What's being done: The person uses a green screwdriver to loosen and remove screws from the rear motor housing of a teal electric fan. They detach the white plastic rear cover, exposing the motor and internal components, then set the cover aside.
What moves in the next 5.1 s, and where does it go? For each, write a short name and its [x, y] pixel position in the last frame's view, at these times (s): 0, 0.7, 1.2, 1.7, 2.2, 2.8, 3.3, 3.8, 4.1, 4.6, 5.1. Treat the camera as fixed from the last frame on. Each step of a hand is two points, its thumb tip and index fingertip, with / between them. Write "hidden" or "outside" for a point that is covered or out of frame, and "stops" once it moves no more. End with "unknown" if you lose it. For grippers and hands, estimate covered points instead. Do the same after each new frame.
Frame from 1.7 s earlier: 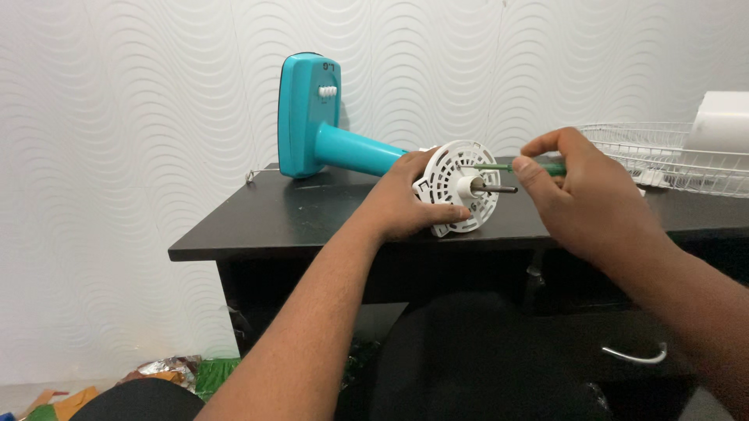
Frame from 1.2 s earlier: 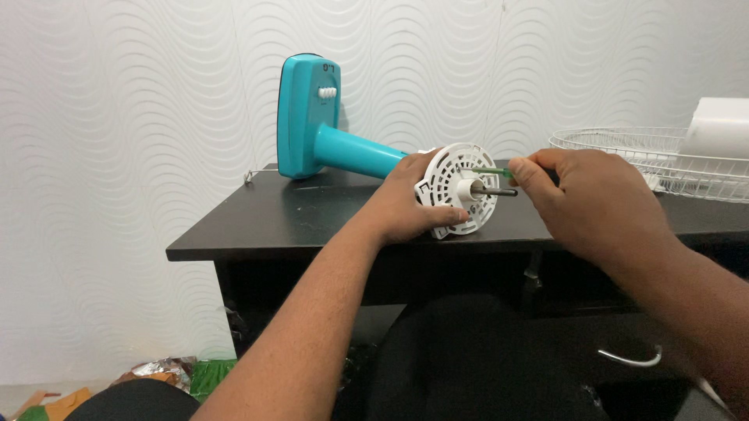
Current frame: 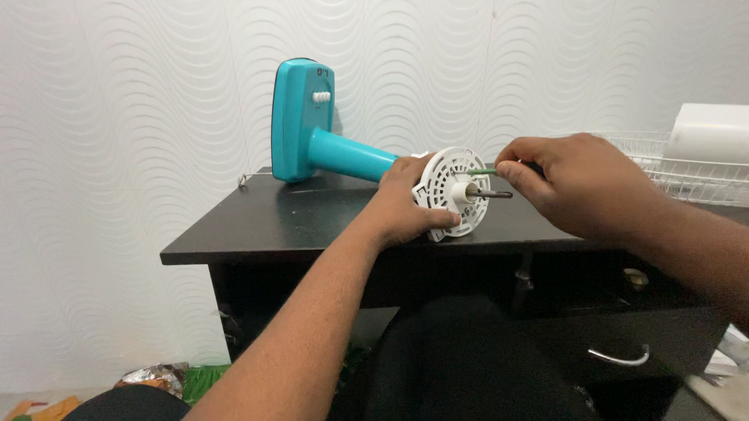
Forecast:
green screwdriver: [501, 171] [484, 180] [498, 179] [493, 178] [496, 177] [495, 168] [492, 167] [488, 171] [476, 173] stops
right hand: [500, 173]/[509, 173] [497, 194]/[505, 190] [486, 194]/[486, 175] [495, 194]/[491, 181] [498, 192]/[492, 181] [489, 164]/[494, 166] [495, 175]/[499, 169] [486, 164]/[488, 173] [480, 191]/[477, 174] [474, 168]/[478, 180] [480, 187]/[492, 181]

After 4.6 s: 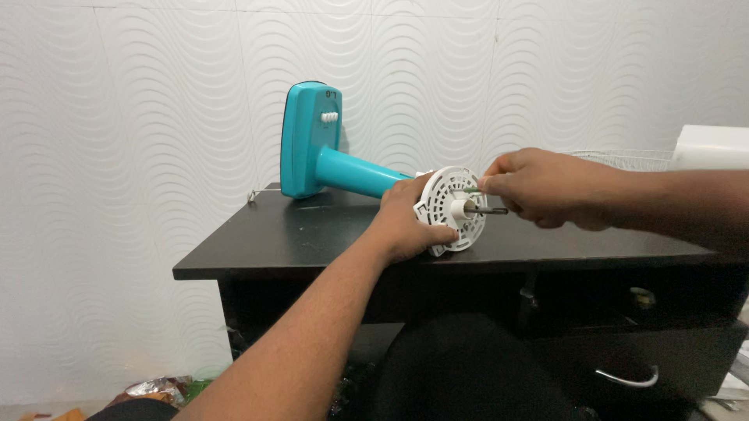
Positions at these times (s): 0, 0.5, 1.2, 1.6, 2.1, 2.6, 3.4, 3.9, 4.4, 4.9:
green screwdriver: [477, 189] [474, 189] [480, 187] [484, 176] [474, 183] [486, 182] [541, 204] [534, 212] [528, 216] [526, 221]
left hand: [453, 242]/[443, 177] [452, 241]/[433, 173] [453, 239]/[434, 171] [454, 240]/[433, 168] [450, 238]/[430, 169] [452, 240]/[446, 179] [461, 235]/[435, 175] stops
right hand: [476, 184]/[480, 195] [482, 203]/[494, 197] [492, 174]/[488, 184] [488, 186]/[493, 177] [478, 179]/[479, 181] [499, 178]/[500, 192] [551, 208]/[558, 188] [541, 218]/[561, 189] [525, 227]/[542, 217] [530, 214]/[546, 218]

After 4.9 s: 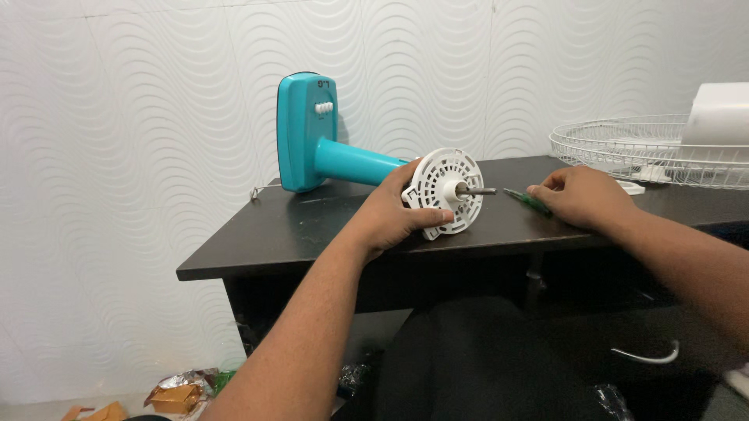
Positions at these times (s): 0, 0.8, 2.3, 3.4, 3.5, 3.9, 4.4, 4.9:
fan motor with round white plastic cover: [446, 192] [446, 190] [402, 159] [392, 152] [391, 152] [403, 154] stops
left hand: [454, 223]/[426, 164] [456, 207]/[429, 168] [382, 156]/[399, 189] [365, 158]/[401, 186] [365, 159]/[401, 184] [372, 157]/[403, 189] stops
right hand: [530, 194]/[548, 196] [540, 191]/[551, 194] [622, 198]/[637, 205] [603, 191]/[607, 180] [606, 191]/[604, 187] [600, 194]/[600, 191] [594, 195]/[604, 193] [592, 196]/[601, 193]

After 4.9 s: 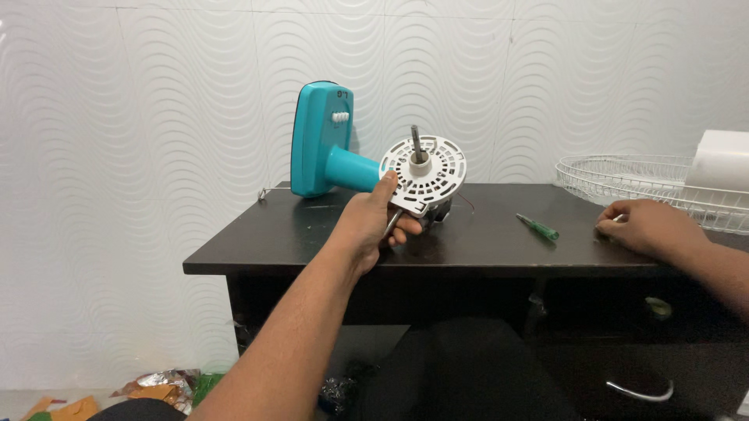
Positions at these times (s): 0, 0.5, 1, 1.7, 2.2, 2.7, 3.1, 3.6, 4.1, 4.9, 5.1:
fan motor with round white plastic cover: [423, 173] [446, 186] [452, 198] [437, 184] [457, 198] [444, 176] [438, 174] [456, 182] [457, 188] stops
left hand: [388, 174]/[413, 209] [413, 175]/[414, 221] [421, 183]/[422, 232] [399, 172]/[411, 214] [428, 184]/[424, 222] [417, 173]/[421, 215] [414, 172]/[422, 219] [437, 182]/[431, 232] [430, 180]/[420, 217] [431, 181]/[425, 208] [431, 183]/[426, 210]
right hand: [598, 230]/[607, 228] [596, 229]/[598, 228] [603, 218]/[615, 234] [497, 224]/[489, 236] [461, 236]/[460, 247] [450, 208]/[443, 225] [447, 205]/[438, 222] [455, 218]/[449, 234] [496, 227]/[487, 239] [446, 203]/[451, 192] [450, 206]/[452, 195]

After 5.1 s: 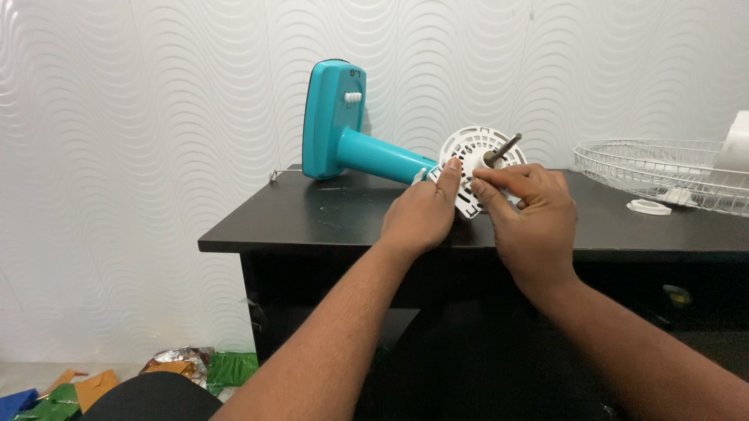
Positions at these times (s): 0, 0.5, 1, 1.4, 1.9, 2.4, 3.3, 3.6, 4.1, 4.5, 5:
green screwdriver: [576, 212] [576, 212] [576, 212] [576, 212] [576, 212] [576, 212] [576, 212] [576, 212] [576, 212] [576, 212] [559, 200]
fan motor with round white plastic cover: [479, 167] [479, 167] [477, 166] [479, 167] [477, 167] [478, 167] [482, 170] [484, 170] [490, 186] [478, 181] [475, 181]
small metal screw: [473, 177] [471, 178] [468, 176] [472, 176] [471, 177] [469, 176] [473, 183] [475, 182] [484, 201] [482, 198] [479, 194]
left hand: [453, 161]/[445, 191] [455, 161]/[448, 186] [454, 162]/[448, 184] [456, 161]/[444, 188] [455, 162]/[445, 191] [456, 161]/[446, 188] [460, 166]/[448, 194] [462, 165]/[451, 199] [478, 174]/[450, 208] [465, 168]/[443, 195] [462, 172]/[438, 194]
right hand: [474, 185]/[477, 173] [472, 186]/[480, 177] [471, 185]/[473, 172] [475, 182]/[478, 175] [476, 181]/[479, 177] [472, 181]/[478, 175] [477, 190]/[479, 181] [478, 193]/[481, 180] [491, 213]/[490, 203] [598, 182]/[576, 189] [559, 204]/[568, 209]

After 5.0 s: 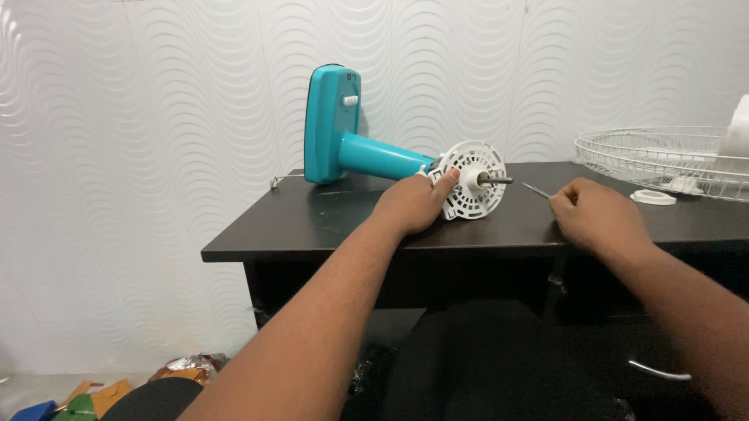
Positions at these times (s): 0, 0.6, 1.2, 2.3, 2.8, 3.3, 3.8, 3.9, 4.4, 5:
green screwdriver: [548, 196] [515, 199] [503, 198] [497, 191] [501, 189] [529, 194] [532, 205] [537, 208] [529, 214] [527, 222]
fan motor with round white plastic cover: [469, 180] [465, 179] [463, 181] [463, 180] [464, 181] [475, 184] [482, 191] [485, 194] [490, 196] [492, 196]
small metal screw: [472, 193] [469, 188] [461, 190] [455, 190] [457, 190] [472, 192] [474, 200] [478, 203] [478, 205] [483, 207]
left hand: [456, 172]/[434, 194] [445, 194]/[429, 195] [444, 196]/[435, 208] [443, 195]/[431, 215] [450, 200]/[433, 210] [452, 218]/[440, 229] [448, 230]/[433, 237] [445, 232]/[433, 236] [451, 232]/[443, 235] [461, 240]/[432, 237]
right hand: [554, 198]/[564, 203] [501, 209]/[506, 195] [497, 207]/[495, 189] [492, 190]/[505, 200] [502, 186]/[526, 189] [546, 201]/[559, 194] [546, 199]/[559, 201] [555, 217]/[573, 206] [543, 220]/[574, 196] [543, 238]/[567, 235]

